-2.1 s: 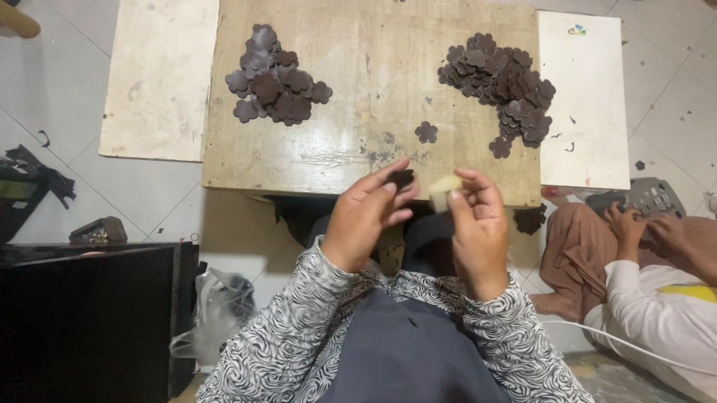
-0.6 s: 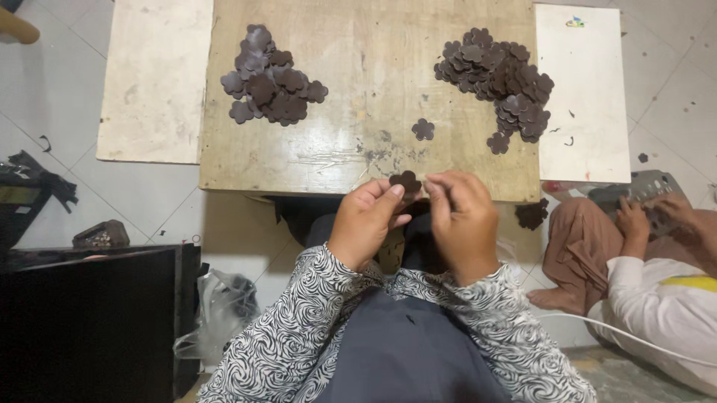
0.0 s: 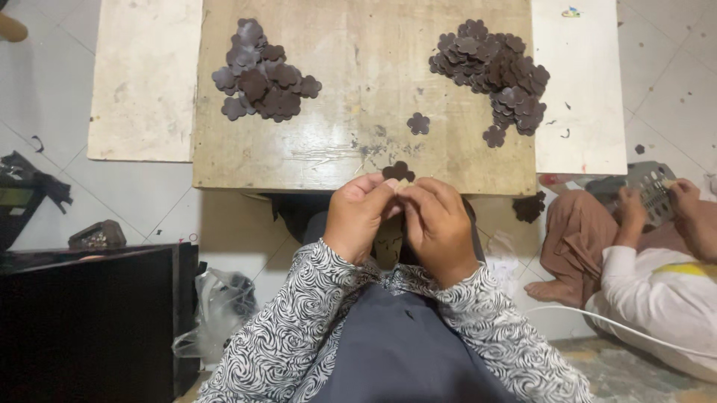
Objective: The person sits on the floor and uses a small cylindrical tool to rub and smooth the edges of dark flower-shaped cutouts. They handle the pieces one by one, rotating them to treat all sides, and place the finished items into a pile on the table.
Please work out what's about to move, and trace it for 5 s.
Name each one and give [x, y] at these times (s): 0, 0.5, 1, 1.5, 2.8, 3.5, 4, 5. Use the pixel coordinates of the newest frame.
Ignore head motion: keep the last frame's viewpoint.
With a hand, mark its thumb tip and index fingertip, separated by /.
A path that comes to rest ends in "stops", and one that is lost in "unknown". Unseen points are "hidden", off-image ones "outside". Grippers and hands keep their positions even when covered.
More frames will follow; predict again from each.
dark brown flower-shaped cutout: [398, 172] [394, 173] [395, 176] [395, 184] [394, 188] [392, 191] [388, 188] [383, 179]
small pale yellow rubbing tool: [403, 186] [403, 190] [425, 177] [430, 179] [437, 174] [409, 201] [411, 202] [416, 194]
left hand: [392, 179]/[398, 182] [391, 181]/[397, 180] [387, 185]/[395, 178] [388, 181]/[393, 181] [394, 190]/[404, 189] [391, 189]/[402, 195] [386, 185]/[398, 190] [369, 178]/[386, 180]
right hand: [411, 199]/[410, 189] [411, 191]/[411, 181] [429, 178]/[429, 173] [428, 190]/[435, 167] [440, 168]/[440, 158] [415, 203]/[410, 191] [416, 203]/[410, 191] [417, 205]/[421, 189]

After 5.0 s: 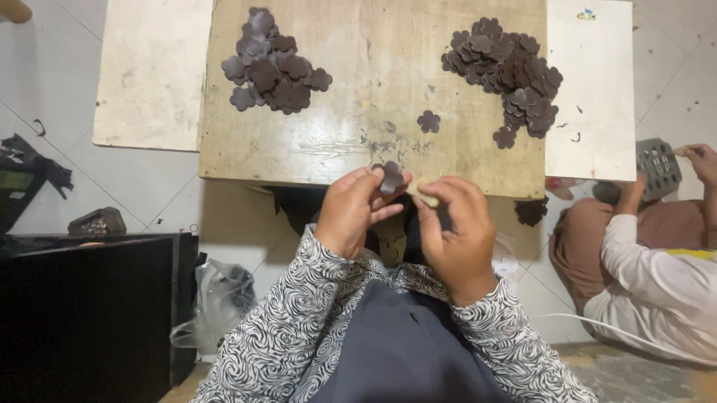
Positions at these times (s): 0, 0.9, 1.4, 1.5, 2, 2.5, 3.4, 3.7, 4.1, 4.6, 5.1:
dark brown flower-shaped cutout: [389, 177] [398, 178] [395, 189] [399, 181] [401, 189] [398, 191] [388, 163] [391, 164] [391, 164] [398, 166] [402, 164]
small pale yellow rubbing tool: [423, 193] [426, 181] [402, 179] [402, 179] [416, 186] [427, 186] [437, 178] [420, 163] [399, 161] [399, 160] hidden
left hand: [375, 175]/[392, 178] [399, 189]/[405, 184] [399, 193]/[415, 188] [397, 194]/[412, 189] [388, 197]/[409, 188] [384, 194]/[404, 198] [385, 178]/[360, 152] [396, 206]/[389, 170] [406, 222]/[395, 171] [406, 218]/[400, 174] [410, 217]/[402, 181]
right hand: [424, 204]/[429, 188] [428, 197]/[439, 180] [417, 200]/[409, 185] [412, 199]/[405, 182] [425, 190]/[417, 172] [435, 186]/[429, 175] [443, 187]/[451, 180] [425, 167]/[435, 155] [399, 163]/[401, 159] [402, 160]/[405, 150] [405, 154]/[408, 152]

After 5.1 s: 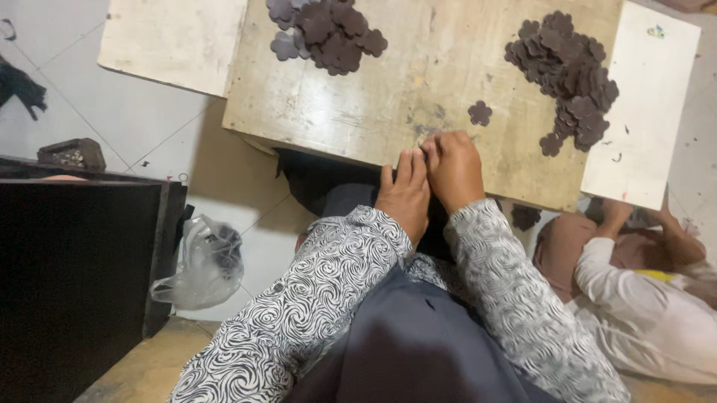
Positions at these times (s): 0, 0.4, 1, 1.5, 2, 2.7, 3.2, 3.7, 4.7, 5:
dark brown flower-shaped cutout: [425, 151] [425, 150] [423, 147] [424, 146] [425, 148] [417, 146] [412, 141] [424, 146] [416, 136] [422, 138]
small pale yellow rubbing tool: hidden hidden hidden hidden [441, 145] [462, 143] [455, 134] [465, 133] [426, 143] [429, 157]
left hand: [422, 207]/[421, 168] [420, 204]/[429, 156] [416, 206]/[426, 154] [413, 203]/[425, 152] [413, 209]/[419, 154] [413, 156]/[415, 131] [418, 154]/[402, 135] [416, 146]/[420, 124] [414, 136]/[413, 94] [414, 138]/[414, 97]
right hand: [431, 142]/[434, 140] [436, 140]/[439, 138] [430, 138]/[437, 136] [436, 130]/[442, 131] [440, 141]/[446, 144] [473, 136]/[475, 131] [462, 135]/[462, 128] [473, 140]/[478, 125] [433, 142]/[436, 136] [432, 162]/[431, 152]

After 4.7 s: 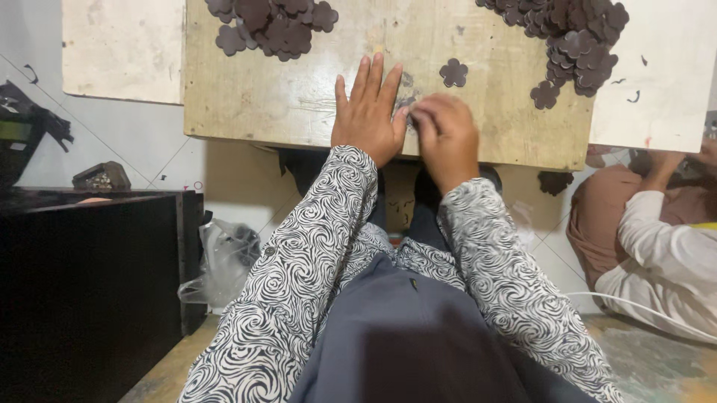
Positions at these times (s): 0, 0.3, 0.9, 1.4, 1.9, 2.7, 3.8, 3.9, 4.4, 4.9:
dark brown flower-shaped cutout: [406, 110] [412, 111] [417, 111] [421, 111] [413, 111] [421, 153] [442, 150] [442, 156] [433, 148] [436, 148]
small pale yellow rubbing tool: [413, 116] [420, 131] [429, 129] [445, 122] [460, 109] [494, 135] [474, 163] [476, 163] [464, 153] [481, 148]
left hand: [403, 111]/[396, 65] [403, 112]/[397, 68] [408, 112]/[400, 67] [414, 108]/[416, 79] [408, 121]/[407, 95] [407, 157]/[436, 126] [427, 155]/[438, 122] [425, 153]/[436, 122] [416, 144]/[422, 112] [395, 152]/[428, 108]
right hand: [421, 114]/[422, 107] [425, 136]/[421, 125] [436, 123]/[445, 111] [456, 117]/[473, 106] [477, 102]/[481, 94] [500, 143]/[490, 123] [454, 167]/[473, 163] [460, 161]/[479, 161] [460, 151]/[478, 148] [502, 168]/[497, 135]

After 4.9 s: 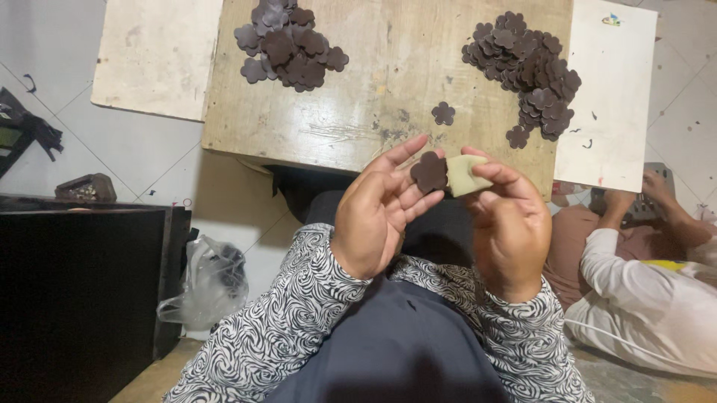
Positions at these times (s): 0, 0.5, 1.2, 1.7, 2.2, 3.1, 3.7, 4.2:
dark brown flower-shaped cutout: [429, 172] [425, 170] [431, 184] [421, 180] [417, 182] [424, 186] [423, 184] [413, 184]
small pale yellow rubbing tool: [467, 175] [471, 179] [451, 168] [436, 183] [430, 179] [479, 170] [445, 196] [429, 185]
left hand: [394, 173]/[422, 139] [415, 177]/[419, 139] [422, 186]/[422, 149] [413, 190]/[408, 144] [410, 189]/[404, 146] [418, 191]/[407, 143] [424, 192]/[436, 165] [414, 194]/[425, 186]
right hand: [485, 193]/[481, 165] [479, 191]/[492, 173] [460, 181]/[462, 167] [451, 189]/[446, 177] [443, 186]/[442, 173] [473, 180]/[484, 152] [449, 195]/[449, 180] [435, 189]/[432, 179]

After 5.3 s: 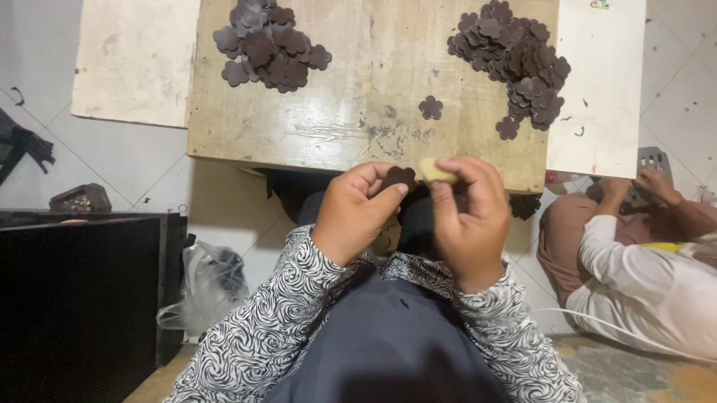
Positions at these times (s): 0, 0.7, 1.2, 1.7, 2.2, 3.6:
dark brown flower-shaped cutout: [399, 180] [406, 185] [408, 185] [405, 172] [403, 195] [402, 170]
small pale yellow rubbing tool: [437, 171] [449, 168] [429, 174] [413, 187] [410, 182] [396, 188]
right hand: [439, 179]/[444, 163] [448, 171]/[452, 156] [430, 174]/[428, 162] [414, 189]/[416, 178] [418, 183]/[416, 170] [409, 192]/[405, 177]

